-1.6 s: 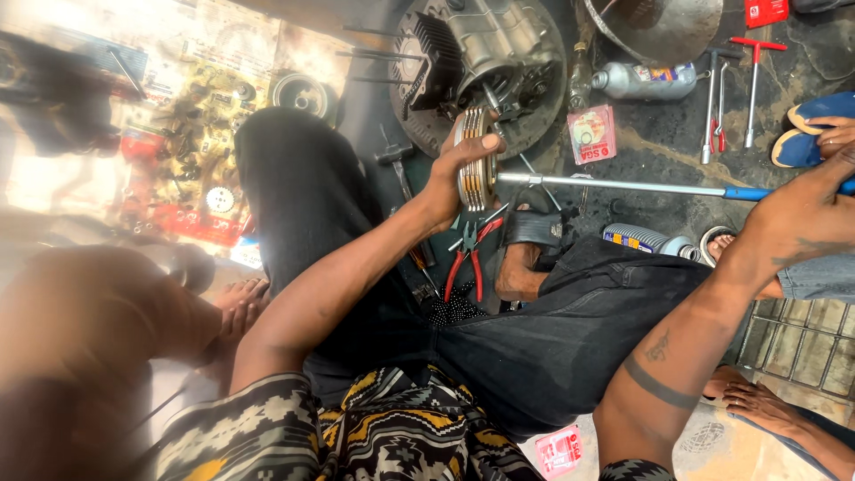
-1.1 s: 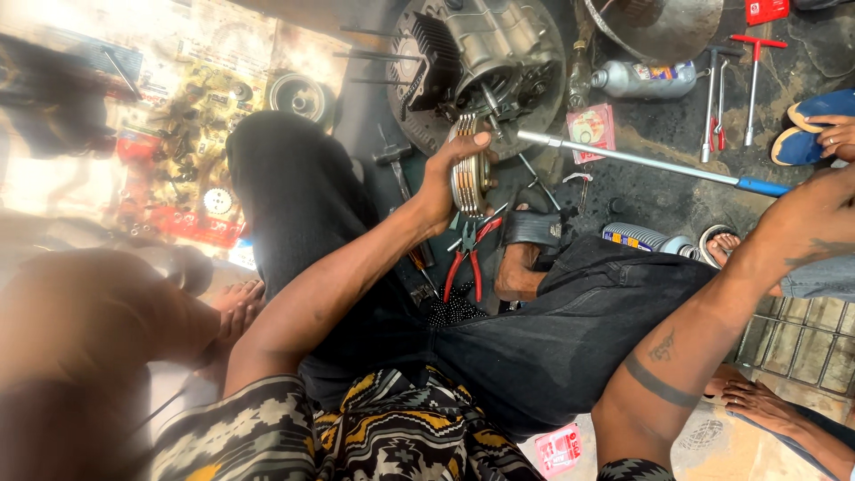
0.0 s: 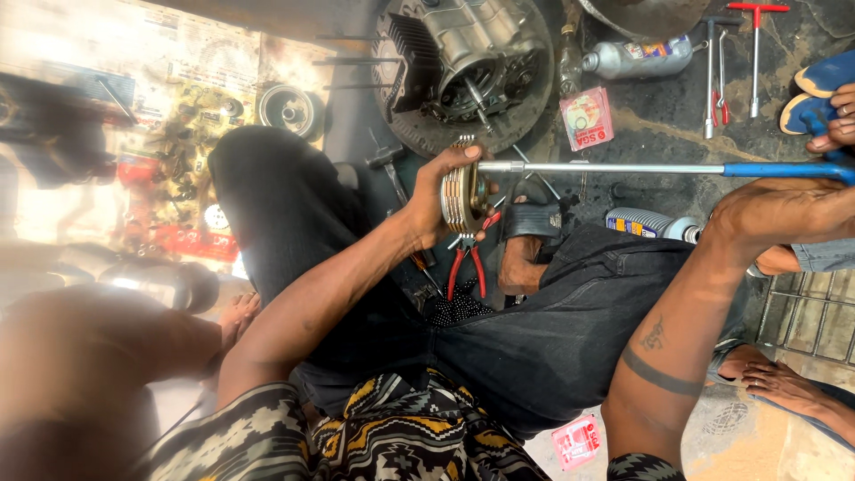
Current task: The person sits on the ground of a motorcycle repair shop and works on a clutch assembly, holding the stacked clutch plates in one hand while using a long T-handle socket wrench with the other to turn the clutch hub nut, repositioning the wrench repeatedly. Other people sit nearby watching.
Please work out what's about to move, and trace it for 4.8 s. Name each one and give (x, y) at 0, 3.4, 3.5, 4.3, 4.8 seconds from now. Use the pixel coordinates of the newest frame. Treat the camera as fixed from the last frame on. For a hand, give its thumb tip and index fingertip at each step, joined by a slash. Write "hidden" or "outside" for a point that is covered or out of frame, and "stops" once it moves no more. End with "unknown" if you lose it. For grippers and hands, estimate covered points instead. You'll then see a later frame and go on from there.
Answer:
round metal clutch plate assembly: (464, 190) (457, 186) (458, 185) (440, 169) (438, 166)
long blue T-handle socket wrench: (667, 168) (655, 189) (654, 186) (639, 167) (645, 175)
left hand: (471, 148)/(494, 164) (471, 159)/(485, 158) (469, 156)/(480, 160) (450, 157)/(458, 128) (457, 178)/(451, 112)
right hand: outside/(813, 151) (817, 171)/(782, 177) (811, 168)/(779, 173) (830, 174)/(760, 151) (829, 182)/(760, 162)

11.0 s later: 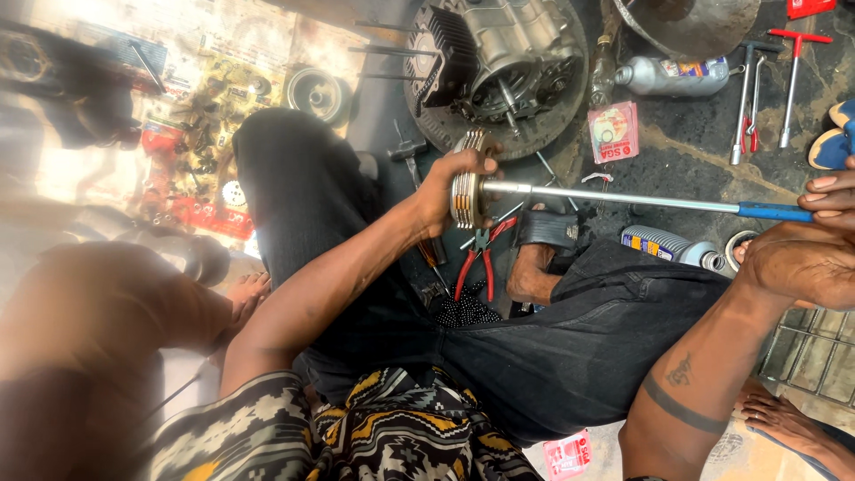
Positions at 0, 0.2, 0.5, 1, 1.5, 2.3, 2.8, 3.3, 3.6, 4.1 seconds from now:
round metal clutch plate assembly: (468, 183) (466, 184) (467, 183) (470, 174) (490, 181) (485, 177) (497, 195) (492, 196) (495, 192) (485, 198)
long blue T-handle socket wrench: (671, 202) (671, 203) (669, 199) (669, 192) (716, 192) (737, 196) (712, 184) (698, 181) (707, 190) (695, 211)
left hand: (484, 165)/(504, 150) (485, 166)/(503, 155) (484, 164)/(497, 152) (487, 174)/(497, 134) (484, 139)/(505, 163) (478, 144)/(513, 135) (503, 164)/(528, 159) (500, 157)/(523, 161) (497, 161)/(529, 153) (501, 184)/(523, 166)
right hand: outside/(815, 223) outside/(810, 218) outside/(808, 200) outside outside/(848, 200) outside outside/(841, 213) outside/(849, 181) outside outside/(849, 231)

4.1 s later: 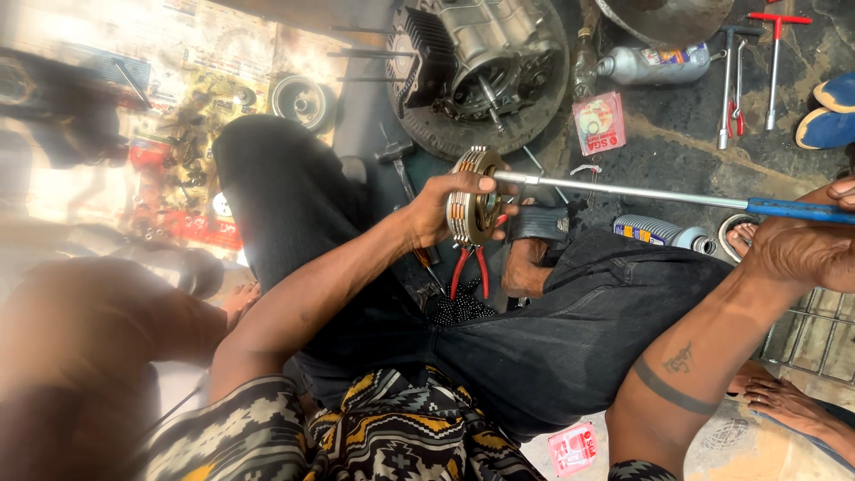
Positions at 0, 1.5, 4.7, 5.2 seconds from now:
long blue T-handle socket wrench: (684, 198) (675, 197) (690, 181) hidden
left hand: (486, 182)/(509, 163) (475, 192)/(504, 162) (496, 177)/(510, 147) (506, 201)/(513, 147)
right hand: outside/(837, 209) outside/(807, 209) (827, 176)/(833, 202) unknown

